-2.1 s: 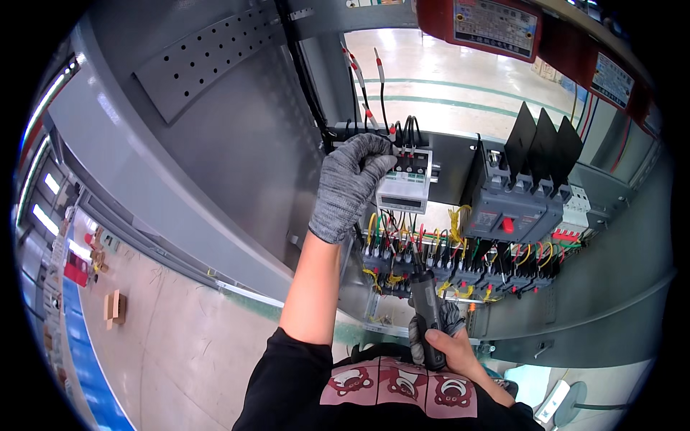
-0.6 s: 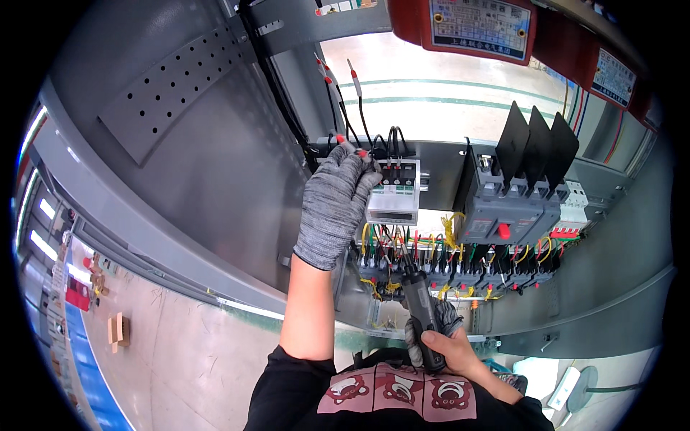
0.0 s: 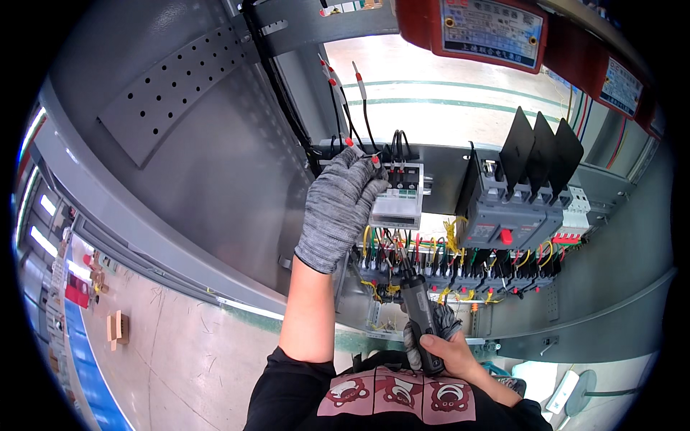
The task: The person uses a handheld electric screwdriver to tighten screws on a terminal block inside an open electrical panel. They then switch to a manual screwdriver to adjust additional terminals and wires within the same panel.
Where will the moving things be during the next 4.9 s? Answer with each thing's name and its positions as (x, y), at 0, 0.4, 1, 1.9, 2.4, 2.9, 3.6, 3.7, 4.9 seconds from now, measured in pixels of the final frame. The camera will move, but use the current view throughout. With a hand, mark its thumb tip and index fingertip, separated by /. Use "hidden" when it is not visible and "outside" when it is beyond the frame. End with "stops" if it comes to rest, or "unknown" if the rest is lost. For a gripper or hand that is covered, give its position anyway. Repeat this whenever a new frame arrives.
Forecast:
dark gray electric screwdriver: (420, 321) (407, 296) (391, 294) (387, 295) (386, 297) (379, 297) (375, 294) (377, 294) (402, 327)
black wire with red ferrule: (375, 162) (377, 153) (392, 140) (396, 141) (396, 141) (395, 141) (394, 142) (394, 142) (378, 155)
black wire with red ferrule: (354, 148) (357, 141) (373, 125) (377, 126) (377, 126) (377, 126) (375, 131) (376, 131) hidden
right hand: (421, 336)/(412, 315) (412, 304)/(394, 315) (400, 293)/(375, 304) (399, 299)/(367, 289) (396, 289)/(372, 303) (388, 289)/(362, 305) (380, 292)/(357, 298) (381, 294)/(359, 301) (407, 331)/(383, 336)

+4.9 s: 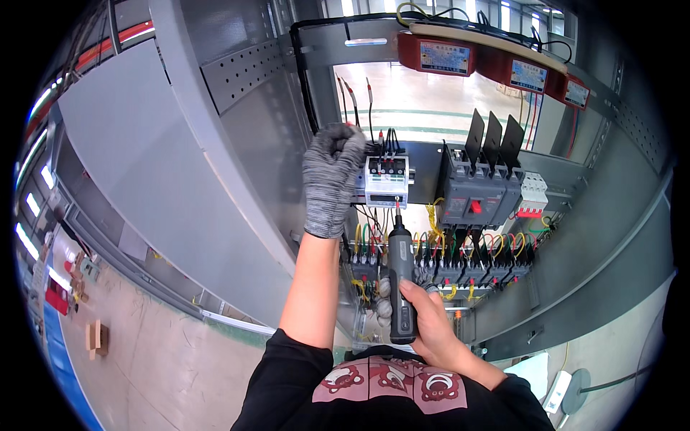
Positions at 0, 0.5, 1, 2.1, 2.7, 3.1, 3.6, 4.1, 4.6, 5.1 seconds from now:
dark gray electric screwdriver: (401, 280) (400, 279) (401, 276) (396, 270) (394, 269) (394, 267) (392, 263) (387, 262) (382, 261) (379, 262)
black wire with red ferrule: (379, 142) (380, 143) (367, 165) (377, 151) (378, 153) (379, 152) stops
left hand: (358, 136)/(353, 128) (372, 140)/(383, 141) (369, 195)/(364, 178) (373, 160)/(371, 149) (374, 166)/(374, 156) stops
right hand: (405, 283)/(385, 290) (406, 280)/(385, 288) (405, 277)/(384, 287) (399, 274)/(380, 282) (396, 271)/(378, 280) (396, 271)/(378, 280) (394, 269)/(376, 278) (390, 267)/(373, 277) (382, 269)/(363, 275) (374, 281)/(361, 280)

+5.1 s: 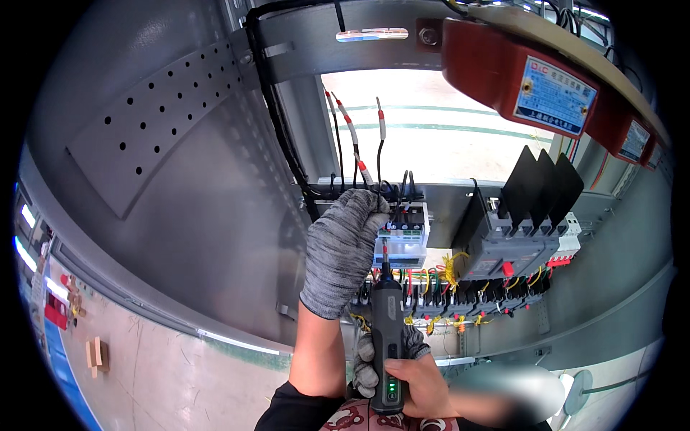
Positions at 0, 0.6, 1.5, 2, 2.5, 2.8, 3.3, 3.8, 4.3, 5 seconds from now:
black wire with red ferrule: (368, 178) (368, 178) (368, 178) (368, 178) (365, 198) (372, 195) (369, 191) (374, 187) (372, 189) (383, 229)
left hand: (380, 215)/(380, 205) (379, 217)/(380, 206) (371, 219)/(369, 211) (370, 217)/(367, 207) (372, 222)/(369, 212) (374, 224)/(372, 216) (376, 220)/(373, 211) (378, 217)/(376, 208) (377, 218)/(374, 208) (369, 214)/(365, 198)
right hand: (382, 364)/(367, 364) (386, 365)/(366, 355) (386, 364)/(363, 355) (374, 381)/(366, 363) (388, 373)/(372, 364) (385, 367)/(368, 361) (387, 354)/(368, 357) (365, 377)/(364, 344) (387, 336)/(365, 353) (392, 349)/(374, 354)

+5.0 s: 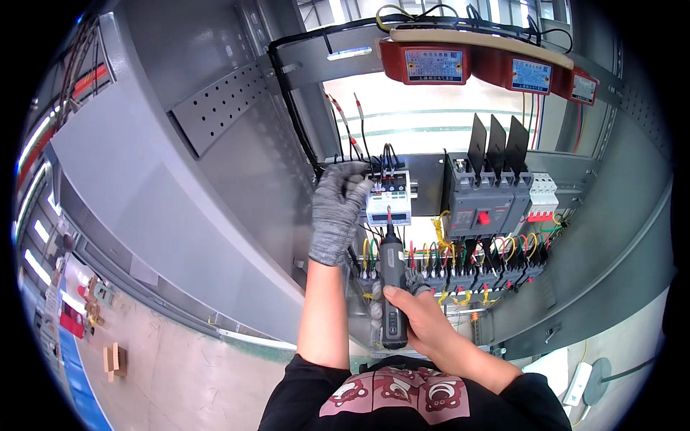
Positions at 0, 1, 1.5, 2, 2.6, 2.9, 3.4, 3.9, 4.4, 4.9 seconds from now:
dark gray electric screwdriver: (392, 289) (400, 307) (394, 299) (391, 298) (390, 290) (391, 286) (387, 284) (383, 288) (377, 286) (377, 286)
right hand: (389, 290)/(375, 298) (398, 311)/(385, 320) (391, 304)/(379, 313) (387, 305)/(374, 307) (387, 296)/(373, 299) (388, 292)/(377, 292) (386, 291)/(370, 298) (381, 313)/(368, 303) (371, 303)/(357, 304) (373, 308)/(359, 302)

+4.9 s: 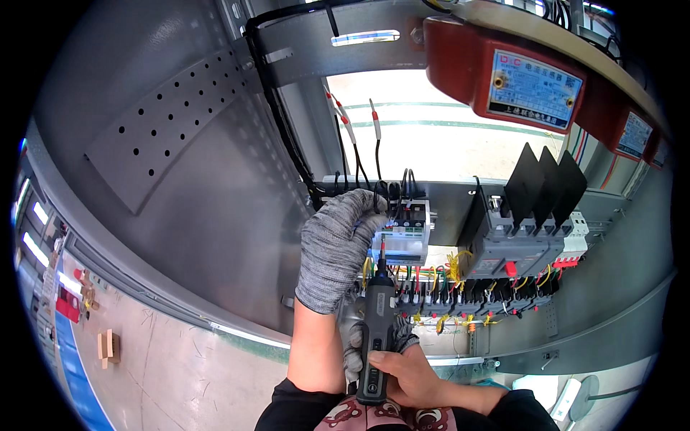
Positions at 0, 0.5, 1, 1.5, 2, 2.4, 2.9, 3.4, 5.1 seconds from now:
right hand: (370, 360)/(355, 350) (374, 356)/(359, 345) (368, 370)/(359, 350) (371, 381)/(364, 353) (377, 367)/(367, 348) (376, 365)/(364, 348) (378, 368)/(368, 356) (379, 369)/(372, 360) (381, 320)/(361, 328)

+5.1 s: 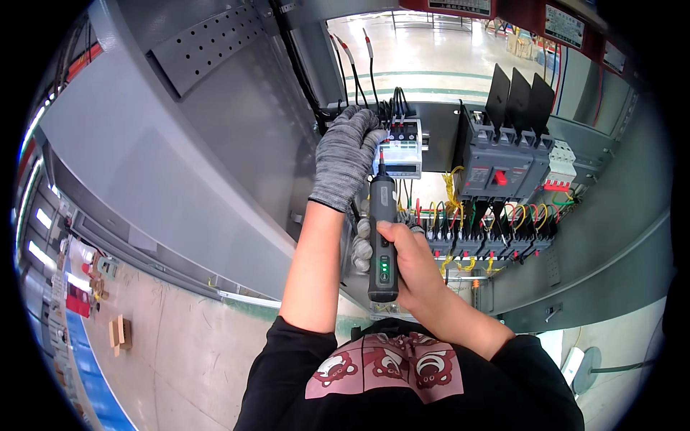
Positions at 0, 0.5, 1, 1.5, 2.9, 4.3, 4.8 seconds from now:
dark gray electric screwdriver: (383, 234) (378, 233) (391, 259) (472, 349) (478, 406) (488, 404) (488, 404)
left hand: (381, 132)/(369, 122) (384, 132)/(374, 122) (397, 130)/(389, 118) (359, 122)/(346, 104) (484, 361)/(486, 360) (485, 412)/(492, 411) (478, 401)/(481, 400)
right hand: (385, 224)/(366, 232) (375, 225)/(360, 231) (384, 262)/(375, 261) (459, 360)/(464, 356) (493, 411)/(492, 409) (509, 383)/(501, 381) (491, 407)/(487, 408)

